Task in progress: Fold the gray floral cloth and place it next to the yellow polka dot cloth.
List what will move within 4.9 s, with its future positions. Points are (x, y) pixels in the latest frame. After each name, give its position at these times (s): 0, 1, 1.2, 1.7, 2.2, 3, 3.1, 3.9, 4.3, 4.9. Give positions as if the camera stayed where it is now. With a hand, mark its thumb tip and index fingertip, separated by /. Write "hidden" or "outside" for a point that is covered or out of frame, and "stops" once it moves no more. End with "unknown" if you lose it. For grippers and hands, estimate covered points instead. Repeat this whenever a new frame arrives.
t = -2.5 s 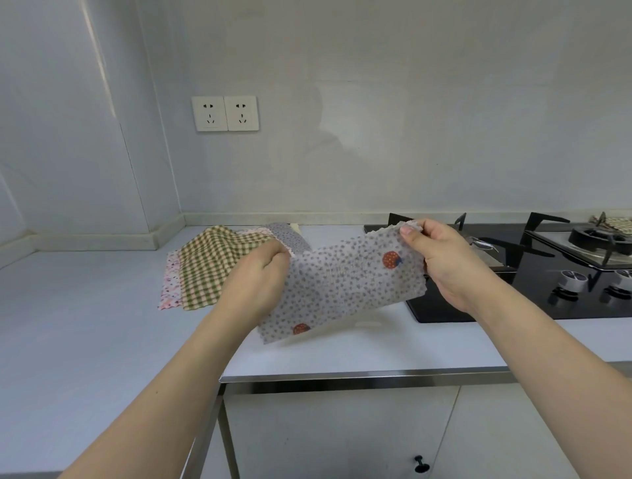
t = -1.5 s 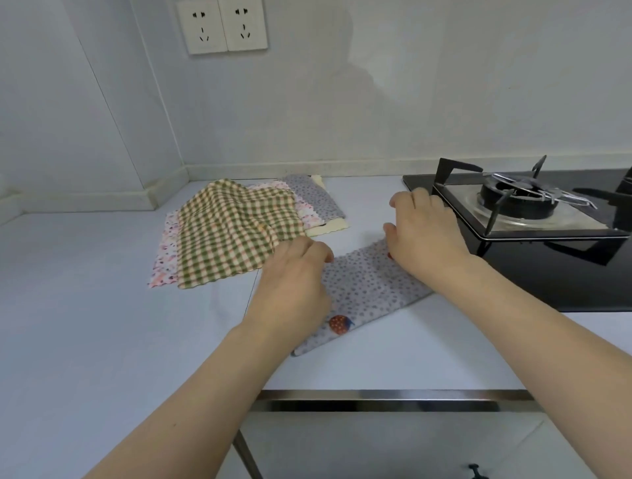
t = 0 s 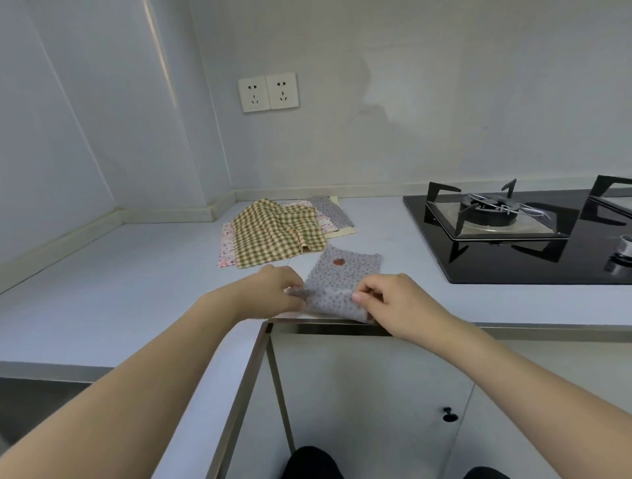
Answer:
gray floral cloth: (339, 283) (359, 272) (364, 263) (354, 258) (359, 269) (353, 253) (354, 252) (372, 249) (421, 196) outside
left hand: (307, 303)/(303, 294) (354, 244)/(341, 243) (384, 264)/(352, 262) (371, 276)/(352, 262) (348, 255)/(343, 264) (341, 222)/(337, 230) (336, 221)/(341, 231) (349, 217)/(349, 233) (400, 162)/(401, 175) outside
right hand: (353, 294)/(358, 305) (376, 246)/(381, 257) (382, 252)/(389, 260) (382, 252)/(388, 261) (386, 247)/(389, 251) (373, 230)/(379, 223) (376, 228)/(381, 216) (400, 210)/(397, 231) (451, 155)/(447, 170) outside

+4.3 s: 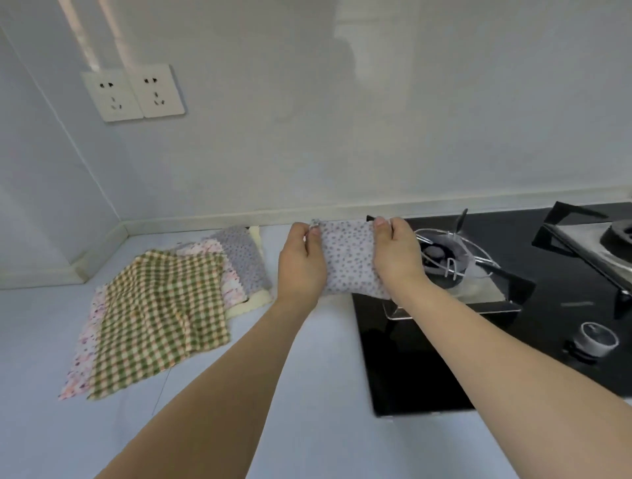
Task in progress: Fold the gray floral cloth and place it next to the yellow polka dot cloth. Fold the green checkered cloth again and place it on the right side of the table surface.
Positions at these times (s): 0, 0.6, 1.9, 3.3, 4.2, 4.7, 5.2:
gray floral cloth: (349, 257) outside outside outside outside hidden hidden
left hand: (313, 226)/(315, 244) outside outside outside outside (509, 135)/(490, 131) (350, 166)/(341, 160)
right hand: (381, 214)/(377, 233) outside outside outside outside (579, 128)/(561, 110) (430, 149)/(416, 135)

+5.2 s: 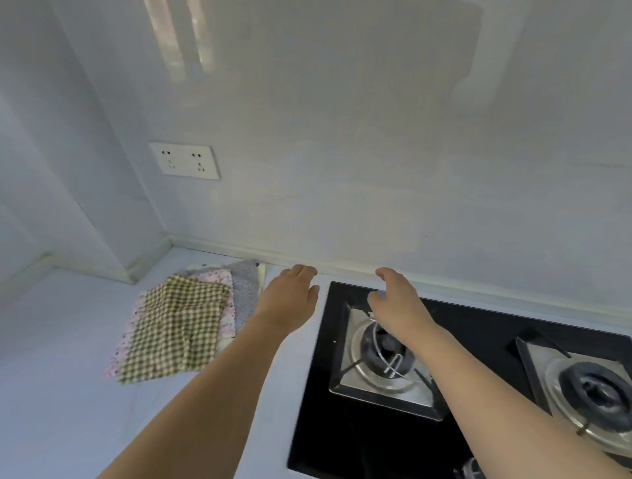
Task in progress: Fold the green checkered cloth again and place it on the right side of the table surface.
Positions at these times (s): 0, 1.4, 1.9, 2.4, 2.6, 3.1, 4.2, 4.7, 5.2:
green checkered cloth: (176, 326) (183, 311) (205, 324) (204, 376) (216, 400) (238, 373) (241, 398) (247, 408) (241, 416)
left hand: (314, 283)/(314, 268) (186, 360)/(188, 353) (170, 350)/(177, 349) (99, 370)/(116, 370) (118, 375)/(132, 376) (161, 351)/(172, 354) (170, 422)/(172, 428) (171, 441)/(171, 438) (167, 454)/(167, 453)
right hand: (374, 291)/(376, 266) (192, 373)/(200, 352) (212, 348)/(207, 348) (214, 409)/(203, 410) (239, 413)/(226, 420) (270, 372)/(260, 374) (254, 442)/(252, 439) (271, 439)/(266, 436) (275, 439)/(279, 426)

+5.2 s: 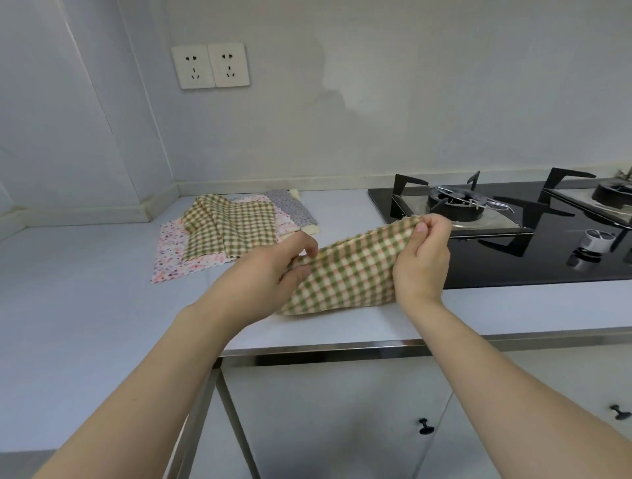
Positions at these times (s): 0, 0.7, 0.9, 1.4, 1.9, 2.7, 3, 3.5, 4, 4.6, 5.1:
green checkered cloth: (351, 270) (351, 276) (350, 277) (344, 259) (314, 289) (315, 289) (325, 277) (322, 290) (339, 288) (330, 277) (346, 274)
left hand: (308, 266)/(315, 255) (312, 263)/(321, 250) (310, 260)/(309, 246) (294, 225)/(296, 241) (260, 279)/(266, 273) (254, 274)/(261, 279) (262, 280)/(259, 288) (245, 276)/(260, 263) (288, 313)/(304, 299) (300, 254)/(309, 264) (328, 238)/(319, 253)
right hand: (425, 225)/(419, 220) (419, 234)/(412, 224) (420, 241)/(413, 243) (424, 219)/(419, 217) (361, 248)/(361, 241) (345, 267)/(342, 246) (289, 332)/(303, 312) (294, 360)/(319, 329) (341, 302)/(366, 328) (356, 261)/(366, 285) (375, 248)/(380, 258)

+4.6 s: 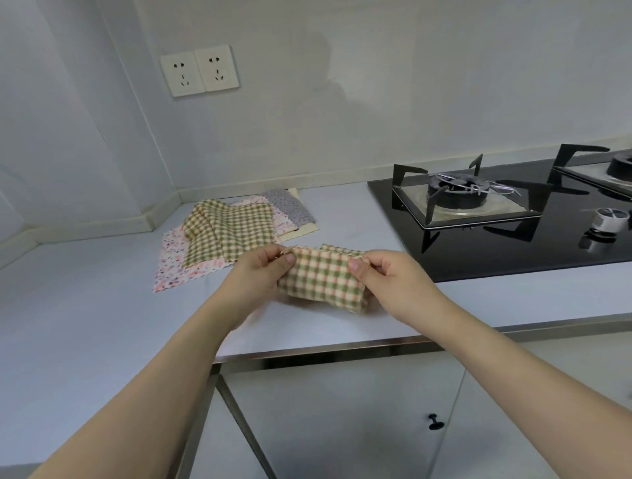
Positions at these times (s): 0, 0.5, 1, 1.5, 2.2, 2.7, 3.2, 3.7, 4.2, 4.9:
green checkered cloth: (324, 278) (345, 271) (347, 270) (344, 262) (342, 269) (344, 273) (341, 270) (349, 248) (352, 234) (379, 114)
left hand: (293, 256)/(302, 265) (325, 236)/(317, 252) (325, 250)/(327, 244) (347, 280)/(340, 274) (357, 297)/(339, 278) (354, 301)/(333, 279) (343, 237)/(338, 250) (325, 223)/(329, 228) (326, 209)/(328, 222) (348, 78)/(354, 91)
right hand: (348, 259)/(361, 283) (371, 243)/(378, 253) (376, 250)/(384, 248) (379, 257)/(382, 252) (379, 254)/(383, 247) (379, 251)/(386, 251) (370, 248)/(373, 244) (374, 223)/(378, 243) (387, 208)/(380, 214) (420, 83)/(407, 113)

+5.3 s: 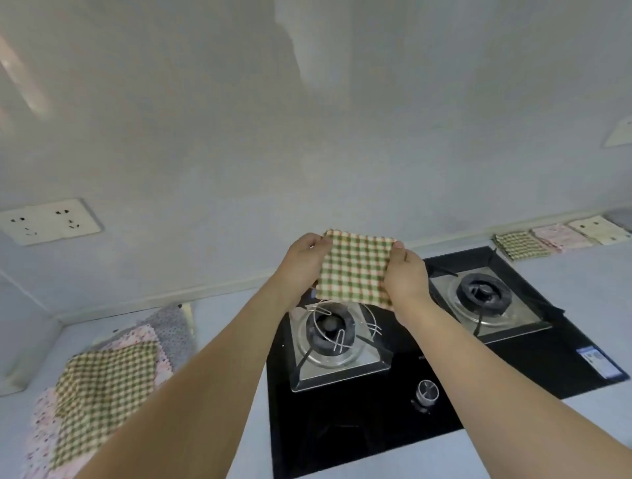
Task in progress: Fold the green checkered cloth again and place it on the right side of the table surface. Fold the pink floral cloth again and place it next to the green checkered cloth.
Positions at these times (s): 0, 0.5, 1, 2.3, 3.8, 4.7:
green checkered cloth: (355, 269) (481, 244) (562, 234) (576, 221) hidden hidden
left hand: (331, 238)/(333, 251) (460, 219)/(460, 228) (536, 220)/(540, 224) (556, 227)/(544, 221) (170, 335)/(168, 316) (104, 461)/(114, 435)
right hand: (399, 238)/(381, 255) (521, 220)/(502, 237) (591, 234)/(572, 234) (583, 230)/(572, 214) (223, 323)/(220, 297) (132, 442)/(130, 435)

